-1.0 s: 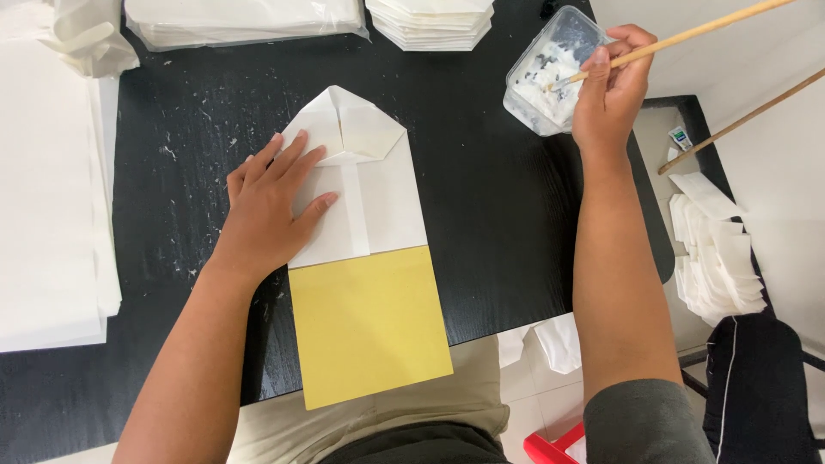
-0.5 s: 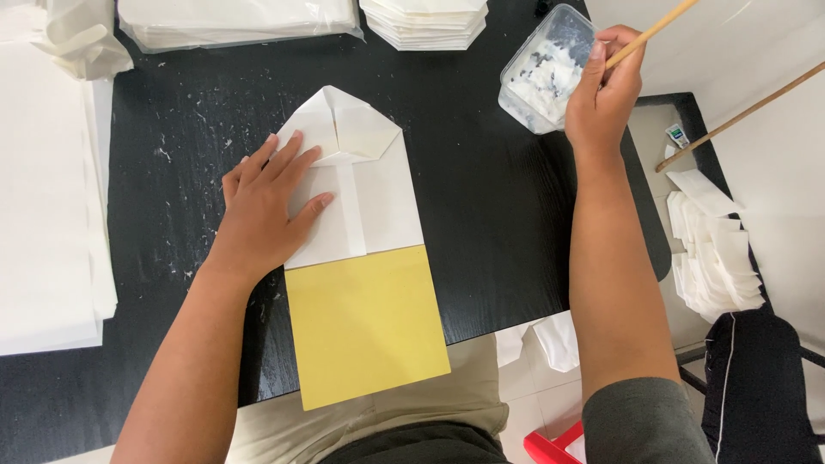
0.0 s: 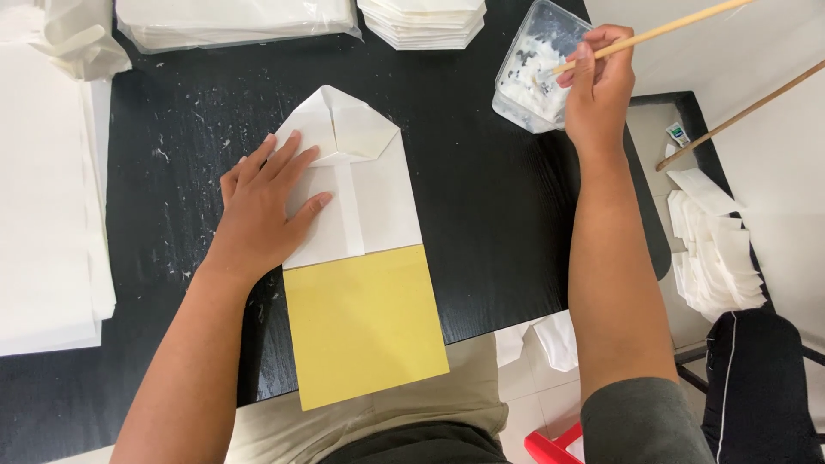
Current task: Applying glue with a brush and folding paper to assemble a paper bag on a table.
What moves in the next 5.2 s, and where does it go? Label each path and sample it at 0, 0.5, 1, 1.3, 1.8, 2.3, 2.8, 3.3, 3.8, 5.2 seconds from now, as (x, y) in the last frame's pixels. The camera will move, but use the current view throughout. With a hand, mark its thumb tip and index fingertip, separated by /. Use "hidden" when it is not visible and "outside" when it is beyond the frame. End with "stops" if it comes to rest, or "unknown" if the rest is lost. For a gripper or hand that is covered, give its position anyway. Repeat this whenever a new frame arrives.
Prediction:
wooden-handled glue brush: (651, 35) (639, 37) (666, 39) (683, 48) (663, 58) (585, 66) (424, 79) (408, 90) (420, 81) (430, 92)
white and yellow paper bag: (353, 251) (352, 251) (354, 251) (354, 250) (356, 246) (355, 241) (359, 241) (376, 262) (376, 261) (355, 261)
left hand: (322, 194)/(317, 151) (322, 195)/(317, 152) (321, 195)/(316, 151) (322, 195)/(317, 152) (325, 189)/(310, 153) (329, 185)/(315, 148) (324, 189)/(299, 135) (345, 216)/(333, 170) (343, 213)/(337, 170) (362, 214)/(353, 171)
right hand: (590, 43)/(585, 41) (583, 44)/(579, 45) (622, 42)/(615, 40) (641, 41)/(639, 32) (644, 51)/(656, 34) (597, 48)/(605, 35) (389, 79)/(387, 83) (388, 88)/(377, 94) (401, 80)/(386, 81) (416, 80)/(401, 89)

